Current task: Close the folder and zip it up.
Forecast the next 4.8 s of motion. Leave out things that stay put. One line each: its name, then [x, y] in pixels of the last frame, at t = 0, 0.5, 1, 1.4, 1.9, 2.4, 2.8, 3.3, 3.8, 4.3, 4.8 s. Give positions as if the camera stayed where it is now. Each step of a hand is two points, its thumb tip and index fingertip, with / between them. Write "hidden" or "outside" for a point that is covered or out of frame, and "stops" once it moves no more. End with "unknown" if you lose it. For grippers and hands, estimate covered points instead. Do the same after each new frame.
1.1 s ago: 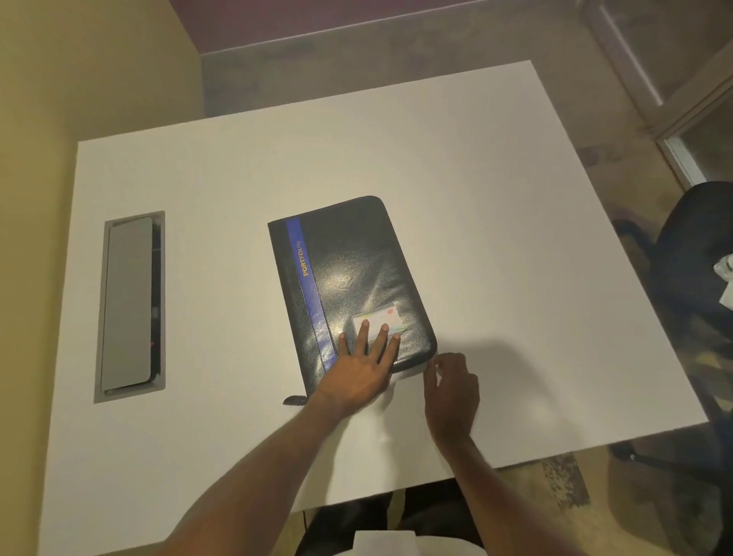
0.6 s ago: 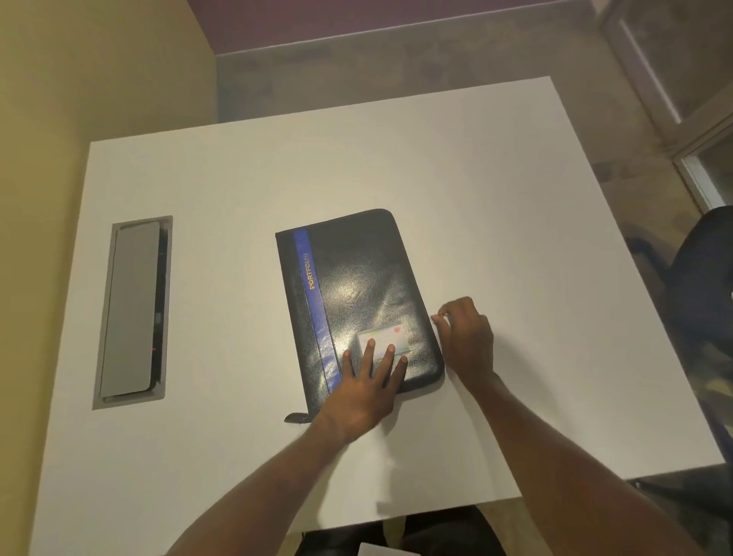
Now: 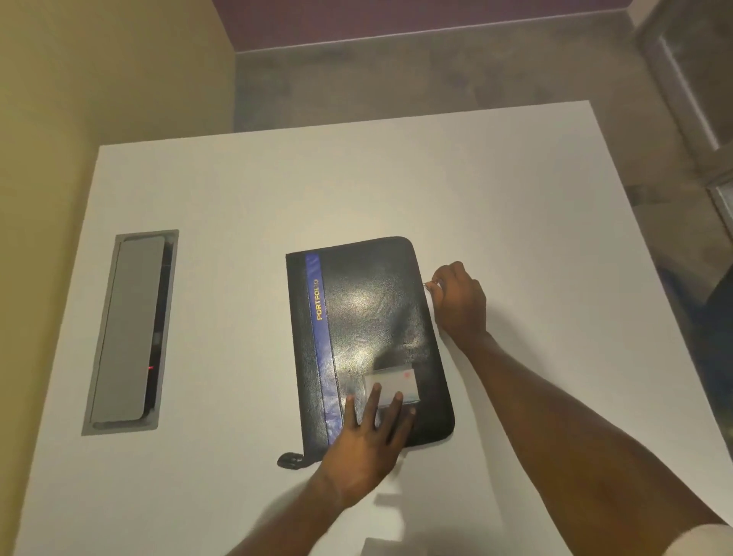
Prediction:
black zip portfolio folder with blue stripe: [365, 344] [365, 339] [364, 337] [368, 339] [367, 336] [365, 336] [368, 341] [364, 343] [366, 349] [368, 342] [342, 339]
left hand: [383, 451]/[397, 410] [359, 275]/[346, 244] [357, 250]/[343, 239] [358, 252]/[347, 242] [349, 255]/[328, 236] [322, 265]/[296, 246] [318, 268]/[295, 245] [315, 289]/[298, 260] [320, 377]/[301, 352] [332, 381]/[305, 369] [305, 378]/[273, 360]
right hand: [435, 286]/[440, 287] [433, 286]/[437, 292] [430, 274]/[433, 275] [405, 233]/[405, 233] [345, 236]/[346, 235] [316, 235]/[317, 238] [314, 239]/[310, 229] [345, 280]/[355, 242] [404, 363]/[426, 330] [416, 364]/[439, 347] [395, 358]/[415, 336]

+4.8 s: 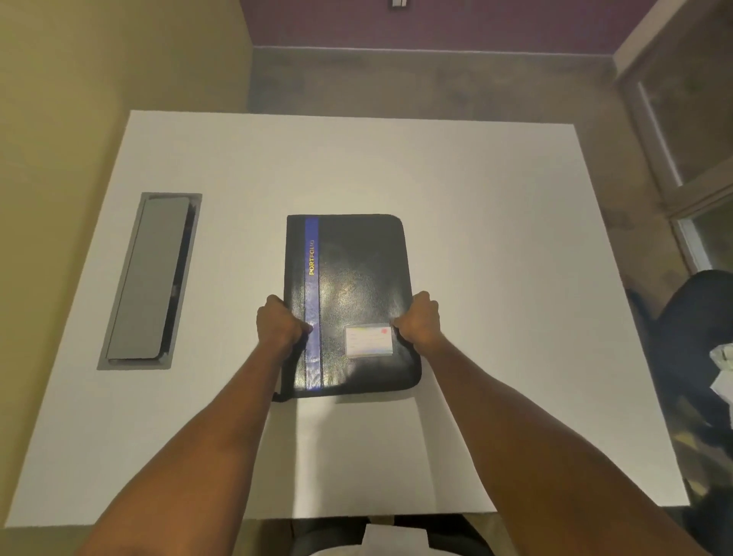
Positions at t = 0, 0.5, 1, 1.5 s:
black zip portfolio folder with blue stripe: [349, 302] [289, 224] [270, 192] [268, 193]
left hand: [314, 331]/[286, 314] [254, 253]/[227, 237] [235, 212]/[215, 199] [230, 222]/[214, 215]
right hand: [394, 322]/[413, 306] [340, 242]/[356, 228] [312, 210]/[327, 199] [309, 212]/[324, 202]

